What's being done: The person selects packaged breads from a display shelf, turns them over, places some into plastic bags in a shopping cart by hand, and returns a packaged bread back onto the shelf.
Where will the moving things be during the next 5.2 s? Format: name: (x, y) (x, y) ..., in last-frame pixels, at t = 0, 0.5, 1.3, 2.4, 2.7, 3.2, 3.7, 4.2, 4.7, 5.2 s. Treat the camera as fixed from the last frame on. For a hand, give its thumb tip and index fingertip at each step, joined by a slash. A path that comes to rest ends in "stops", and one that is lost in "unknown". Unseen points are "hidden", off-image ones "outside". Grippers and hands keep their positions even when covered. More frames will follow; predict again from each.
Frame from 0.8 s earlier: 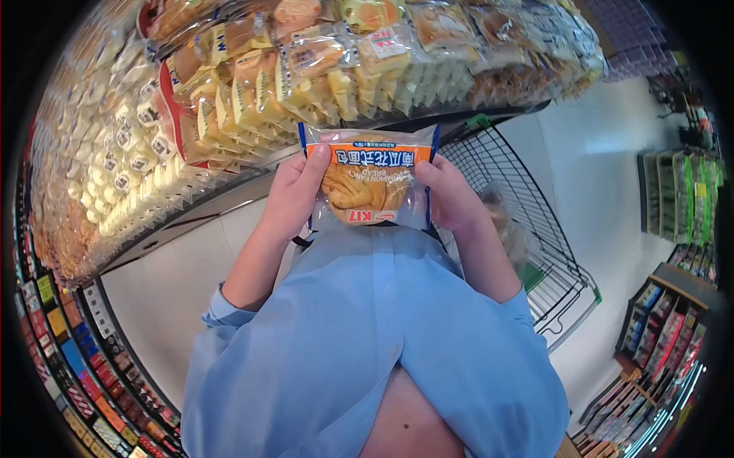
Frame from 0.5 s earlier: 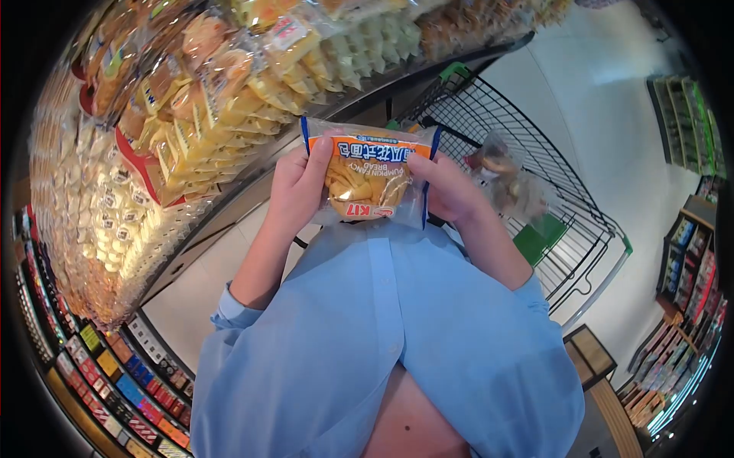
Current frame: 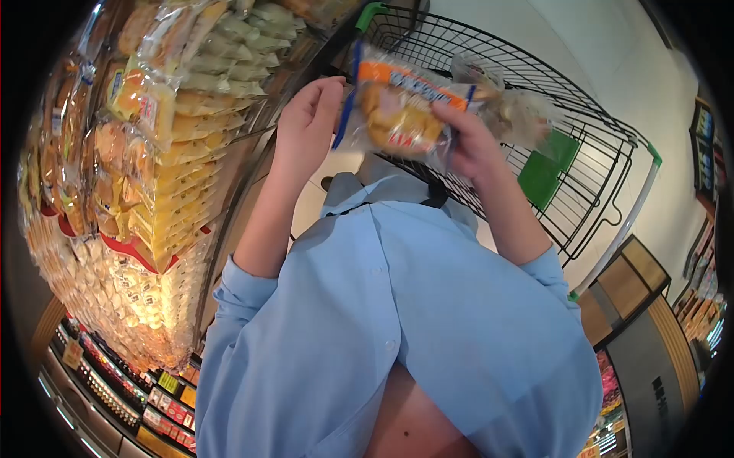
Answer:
pumpkin bread pack with orange and blue label: (401, 111) (456, 115) (400, 142) (408, 137) (405, 124) (380, 116) (165, 233) (142, 285) (109, 248) (67, 120)
small pale yellow wrapped bread: hidden (383, 114) (387, 106) (393, 102) stops
left hand: (338, 88)/(344, 88) (361, 107)/(353, 96) (382, 103)/(377, 94) (380, 98)/(381, 97) (371, 97)/(371, 96) (333, 95)/(341, 96) (150, 250)/(157, 227) (128, 308)/(130, 273) (107, 277)/(109, 243) (62, 156)/(66, 135)
right hand: (439, 104)/(417, 94) (479, 114)/(464, 108) (412, 132)/(405, 134) (421, 127)/(427, 125) (418, 112)/(425, 111) (391, 107)/(396, 98) (166, 217)/(164, 189) (141, 279)/(139, 256) (86, 219)/(104, 210) (74, 83)/(82, 64)

